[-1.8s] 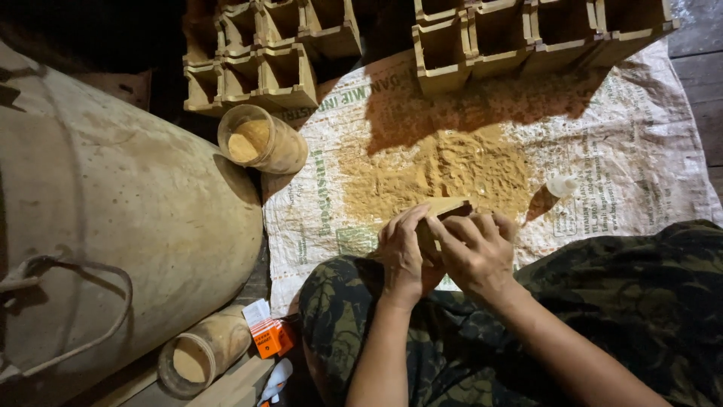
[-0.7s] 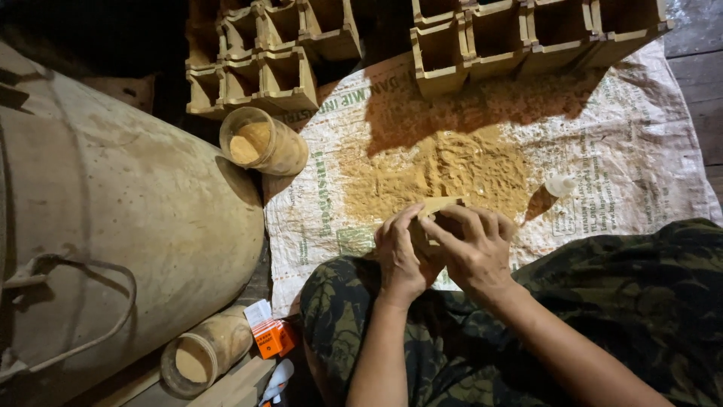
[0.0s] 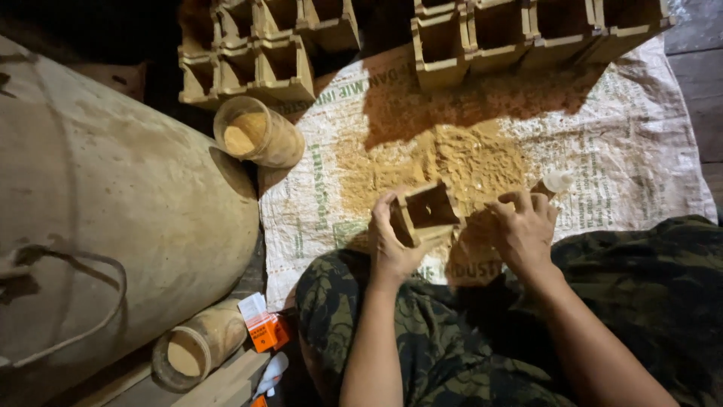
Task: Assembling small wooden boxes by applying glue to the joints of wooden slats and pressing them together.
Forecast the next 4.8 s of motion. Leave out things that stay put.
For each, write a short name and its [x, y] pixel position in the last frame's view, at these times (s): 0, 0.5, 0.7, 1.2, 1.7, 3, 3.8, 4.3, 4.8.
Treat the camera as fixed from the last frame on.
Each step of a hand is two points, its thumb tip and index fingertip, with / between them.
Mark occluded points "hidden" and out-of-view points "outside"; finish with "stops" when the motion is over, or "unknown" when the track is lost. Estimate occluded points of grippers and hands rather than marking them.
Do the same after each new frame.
left hand: [441, 238]/[394, 192] [439, 235]/[391, 187] [439, 237]/[391, 186] [439, 239]/[397, 186] [440, 240]/[400, 188] [442, 240]/[406, 185] [442, 244]/[407, 192] stops
right hand: [489, 217]/[490, 208] [490, 226]/[477, 220] [476, 226]/[477, 219] [459, 228]/[461, 220] [459, 226]/[468, 211] [462, 225]/[468, 205] [486, 208]/[486, 213] [438, 236]/[432, 240] [441, 251]/[426, 249]

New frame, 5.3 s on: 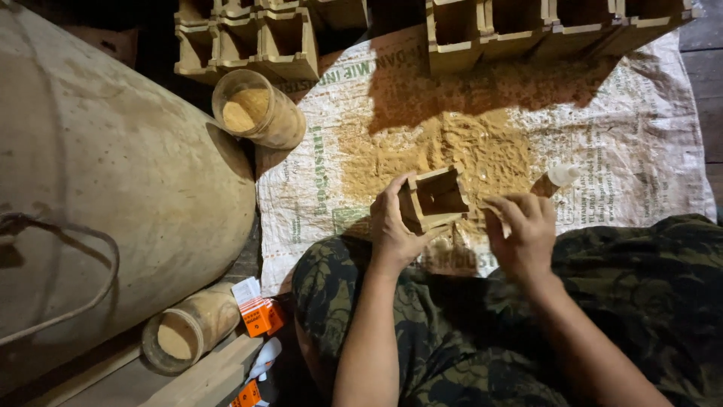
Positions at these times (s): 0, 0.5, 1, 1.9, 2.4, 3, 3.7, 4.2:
small white glue bottle: [561, 175] [561, 175] [561, 175] [561, 175] [566, 177] [514, 227] [503, 235] [500, 237]
right hand: [487, 213]/[483, 205] [486, 224]/[485, 220] [478, 217]/[477, 211] [506, 187]/[512, 187] [547, 169]/[561, 164] [504, 233]/[518, 221] [499, 233]/[501, 226] [500, 238]/[502, 230]

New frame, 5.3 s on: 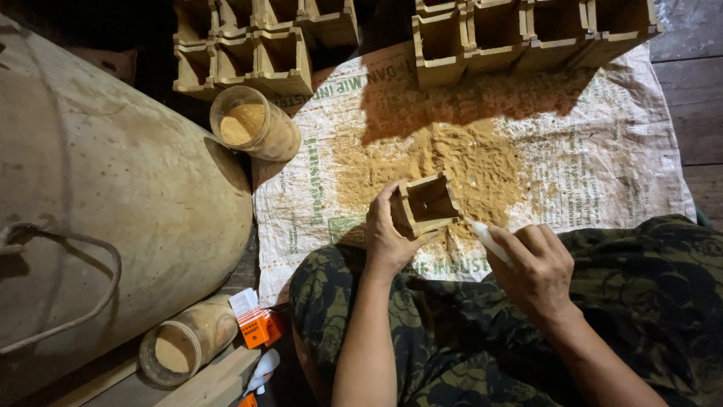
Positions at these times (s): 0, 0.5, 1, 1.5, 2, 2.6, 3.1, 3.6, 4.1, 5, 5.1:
small white glue bottle: [489, 240] [501, 217] [490, 214] [489, 213] [492, 212] [447, 219] [449, 219] [467, 223] [452, 247] [451, 250] [458, 247]
left hand: [437, 237]/[400, 184] [440, 247]/[414, 188] [437, 245]/[413, 190] [437, 243]/[413, 190] [441, 243]/[416, 189] [425, 233]/[415, 190] [427, 230]/[415, 190] [429, 237]/[410, 184] [434, 235]/[402, 180] stops
right hand: [493, 243]/[492, 235] [499, 214]/[503, 212] [492, 211]/[494, 213] [493, 213]/[494, 212] [493, 209]/[495, 207] [451, 216]/[449, 211] [451, 216]/[449, 210] [469, 222]/[469, 218] [451, 242]/[453, 237] [452, 245]/[450, 242] [457, 244]/[459, 240]

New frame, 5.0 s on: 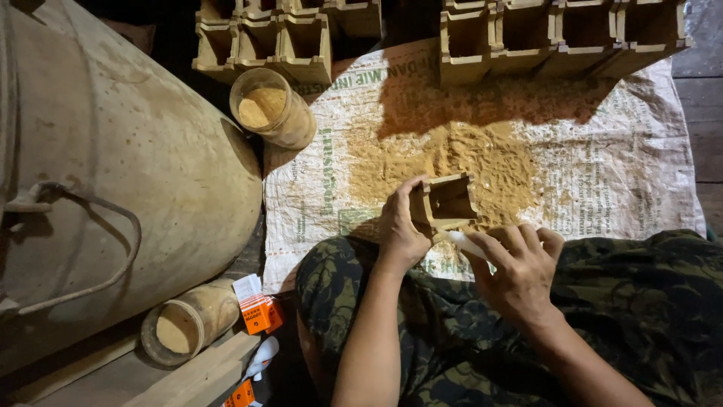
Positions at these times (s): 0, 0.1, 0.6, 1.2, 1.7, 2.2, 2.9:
small wooden box: [445, 203] [444, 204] [413, 186] [389, 194] [394, 191] [435, 200] [433, 202]
small white glue bottle: [470, 246] [476, 244] [541, 193] [538, 194] stops
left hand: [446, 230]/[424, 176] [446, 231]/[422, 175] [381, 187]/[366, 174] [345, 189]/[374, 175] [348, 187]/[379, 171] [456, 219]/[425, 175] [318, 182]/[333, 175]
right hand: [469, 242]/[469, 239] [474, 242]/[477, 237] [533, 196]/[549, 194] [533, 202]/[552, 194] [559, 207]/[594, 187] [475, 195]/[465, 185] [465, 202]/[465, 206]

